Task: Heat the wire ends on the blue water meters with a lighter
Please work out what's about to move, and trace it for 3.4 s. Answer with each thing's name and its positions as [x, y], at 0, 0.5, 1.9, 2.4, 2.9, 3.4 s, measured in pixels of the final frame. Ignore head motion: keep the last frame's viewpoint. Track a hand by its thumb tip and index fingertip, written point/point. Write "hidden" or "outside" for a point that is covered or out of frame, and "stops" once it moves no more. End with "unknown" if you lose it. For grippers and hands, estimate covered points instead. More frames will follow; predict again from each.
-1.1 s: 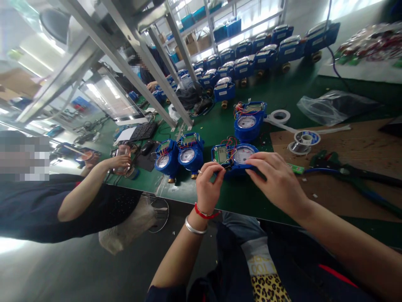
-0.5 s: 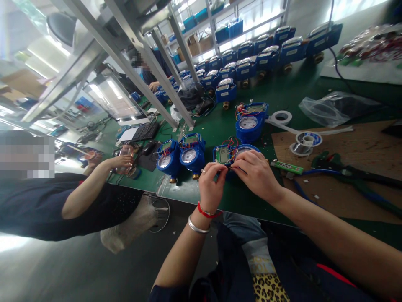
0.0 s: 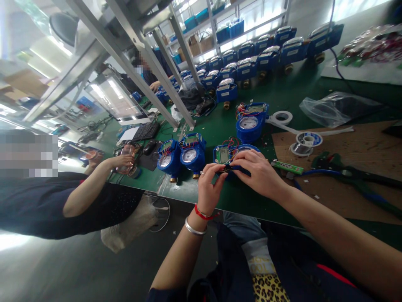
left hand: [227, 174]/[226, 168] [227, 169]/[227, 170] [229, 166]/[230, 169] [234, 168]/[235, 167] [221, 180]/[218, 164] [242, 178]/[237, 169]
right hand: [235, 170]/[232, 166] [235, 170]/[231, 165] [245, 168]/[235, 163] [246, 169]/[235, 166] [258, 160]/[249, 152] [253, 175]/[250, 158]

